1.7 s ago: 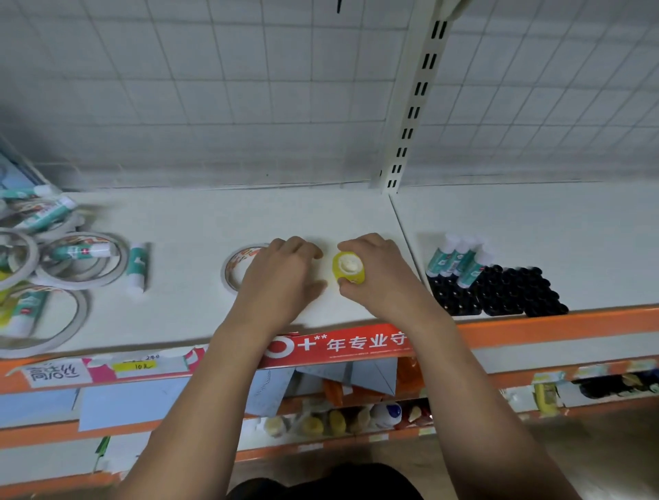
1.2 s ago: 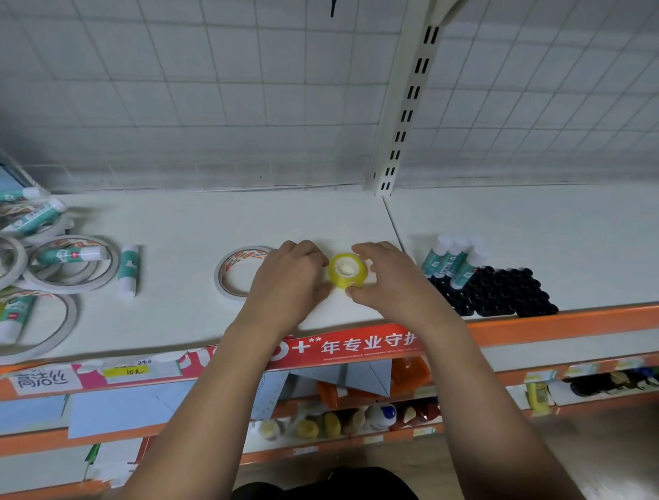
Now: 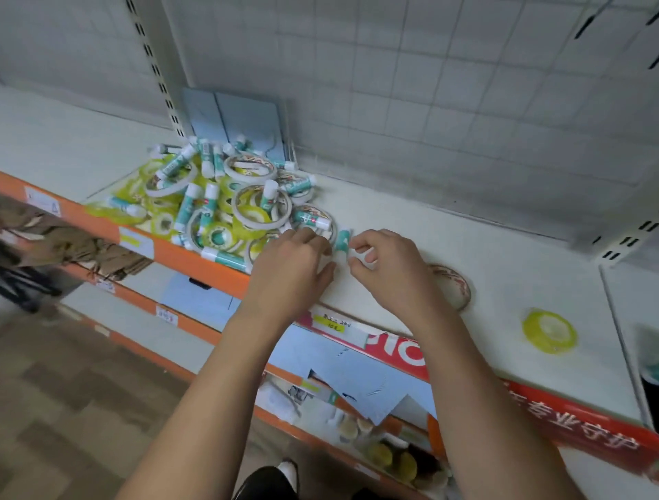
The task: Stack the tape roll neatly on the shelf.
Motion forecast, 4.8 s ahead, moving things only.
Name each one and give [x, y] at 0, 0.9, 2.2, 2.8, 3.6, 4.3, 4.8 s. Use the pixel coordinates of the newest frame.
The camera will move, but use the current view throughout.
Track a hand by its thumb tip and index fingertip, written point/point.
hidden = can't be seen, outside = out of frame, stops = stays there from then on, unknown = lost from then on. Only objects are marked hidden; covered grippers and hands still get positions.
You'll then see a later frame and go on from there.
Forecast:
teal and white glue stick: [342, 245] [356, 232] outside outside outside outside outside
teal and white glue stick: [313, 221] hidden outside [656, 432] stops
left hand: [331, 262]/[326, 250] [319, 218]/[322, 214] outside outside outside outside outside
right hand: [352, 258]/[349, 245] [358, 241]/[356, 223] outside outside outside outside outside

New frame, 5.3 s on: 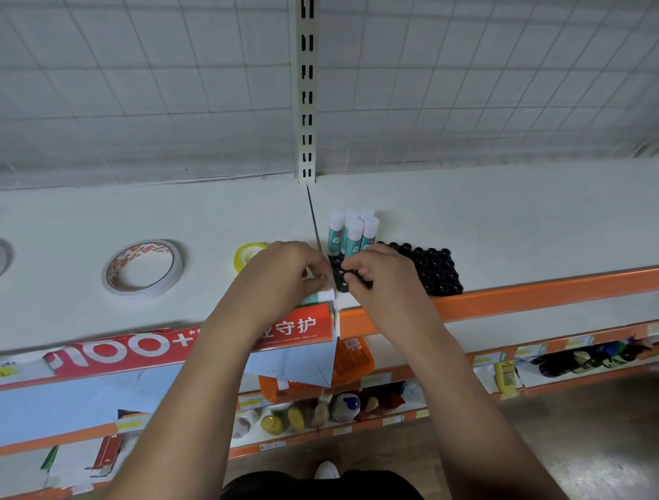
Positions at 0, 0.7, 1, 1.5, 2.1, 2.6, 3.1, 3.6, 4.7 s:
teal and white glue stick: [318, 297] [341, 232] [342, 244] [338, 243] hidden hidden hidden hidden hidden
teal and white glue stick: hidden hidden hidden hidden outside outside outside outside [112, 260]
teal and white glue stick: hidden hidden hidden hidden outside outside outside outside [73, 257]
left hand: [333, 282]/[333, 276] [344, 236]/[343, 223] [344, 239]/[339, 229] [339, 242]/[335, 225] [82, 271]/[81, 268] outside outside outside [57, 266]/[65, 249]
right hand: [349, 272]/[342, 261] [348, 280]/[346, 274] [349, 280]/[345, 278] [350, 281]/[346, 273] [126, 273]/[116, 263] outside outside outside [108, 268]/[101, 235]

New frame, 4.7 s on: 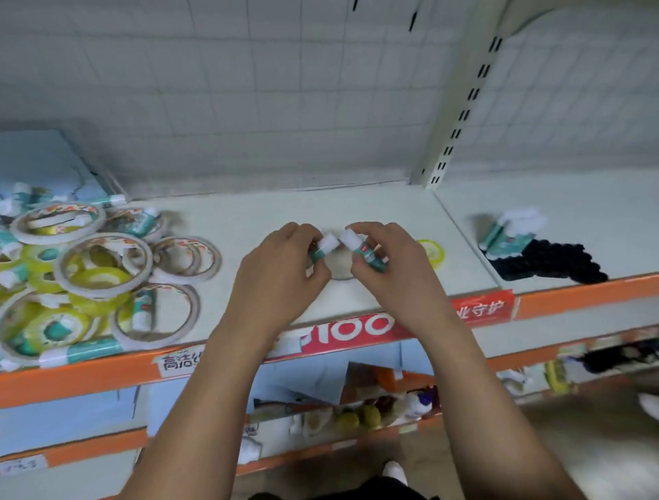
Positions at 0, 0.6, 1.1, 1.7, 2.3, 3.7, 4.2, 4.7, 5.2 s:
teal and white glue stick: [362, 249] [525, 246] [538, 243] [535, 243] [529, 243] stops
teal and white glue stick: [322, 248] [494, 262] [518, 271] [522, 278] [527, 279] [534, 243] [536, 239] hidden hidden
left hand: [327, 255]/[322, 241] [494, 266]/[493, 253] [519, 271]/[516, 257] [522, 280]/[519, 261] [526, 278]/[524, 265] [527, 249]/[525, 234] [521, 253]/[522, 226] [339, 277]/[328, 272] [143, 308]/[136, 303]
right hand: [358, 256]/[351, 229] [526, 251]/[522, 225] [547, 250]/[547, 232] [542, 248]/[545, 234] [537, 248]/[537, 239] [531, 270]/[528, 274] [544, 273]/[529, 268] [366, 276]/[359, 274] [169, 297]/[167, 295]

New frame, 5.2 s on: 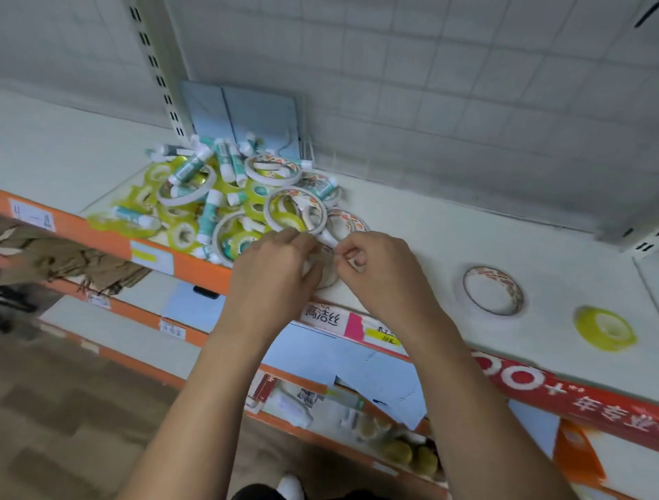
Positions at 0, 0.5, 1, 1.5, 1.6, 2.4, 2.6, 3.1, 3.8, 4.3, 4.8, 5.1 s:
thin white tape roll: [295, 211] [301, 213] [303, 209] [411, 234] [424, 241] [500, 286] stops
thin white tape roll: [344, 227] [346, 231] [347, 229] [462, 258] [474, 268] [503, 294] [499, 292] [500, 294] [499, 295] [496, 292] stops
left hand: [319, 259]/[312, 252] [320, 236]/[311, 200] [318, 230]/[309, 190] [426, 258]/[421, 218] [441, 266]/[435, 226] [513, 318]/[509, 261] [504, 323]/[486, 246] [498, 330]/[467, 270] [493, 324]/[467, 285] [428, 279]/[424, 264] [296, 239]/[292, 231] [252, 226]/[254, 219]
right hand: [339, 258]/[336, 256] [319, 238]/[334, 218] [318, 237]/[332, 215] [440, 274]/[458, 235] [452, 284]/[473, 245] [508, 329]/[525, 287] [499, 324]/[514, 287] [489, 327]/[499, 282] [490, 331]/[512, 288] [458, 260]/[467, 229] [311, 231]/[305, 224] [273, 238]/[282, 207]

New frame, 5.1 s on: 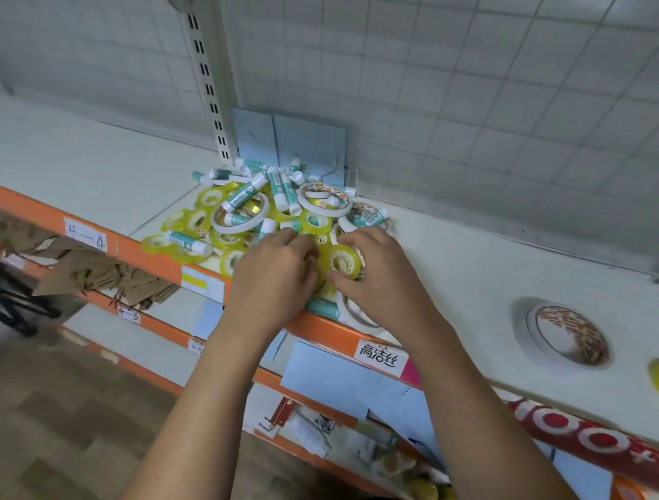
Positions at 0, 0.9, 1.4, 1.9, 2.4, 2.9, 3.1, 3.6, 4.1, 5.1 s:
small yellow tape roll: [344, 263] [356, 256] [412, 269] [589, 321] outside outside outside outside outside outside
small yellow tape roll: [315, 222] [321, 233] [350, 234] [533, 292] outside outside outside outside outside outside
left hand: [312, 260]/[313, 251] [325, 244]/[309, 237] [355, 247]/[346, 219] [548, 312]/[548, 269] outside outside outside outside outside [481, 310]/[465, 285]
right hand: [330, 272]/[338, 240] [336, 264]/[346, 228] [394, 283]/[403, 244] [566, 334]/[580, 291] outside outside outside outside outside [506, 302]/[494, 275]

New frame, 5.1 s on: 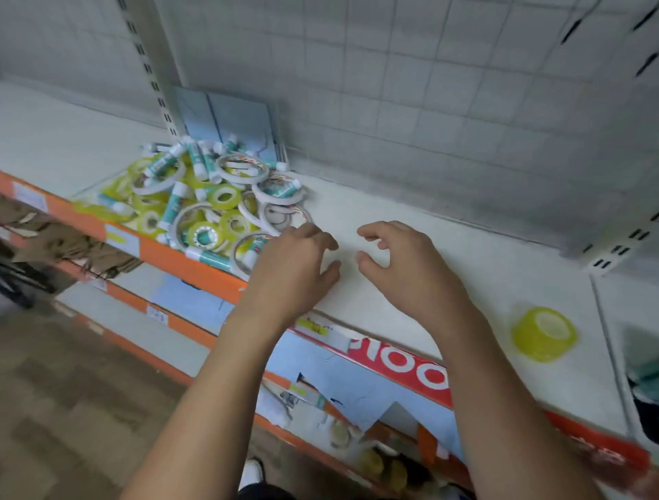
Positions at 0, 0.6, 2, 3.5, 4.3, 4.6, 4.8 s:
thin white tape roll: [252, 254] [252, 254] [324, 243] [446, 284] [440, 277] stops
thin white tape roll: [285, 218] [287, 223] [385, 252] [443, 292] [436, 285] stops
left hand: [339, 259]/[335, 240] [239, 230]/[246, 217] [335, 264]/[336, 227] [440, 320]/[430, 269] [422, 320]/[427, 267] [425, 315]/[425, 265] [407, 312]/[415, 258]
right hand: [359, 252]/[357, 230] [270, 230]/[272, 214] [353, 257]/[383, 225] [425, 321]/[452, 290] [420, 320]/[459, 284] [423, 315]/[459, 282] [421, 308]/[496, 256]

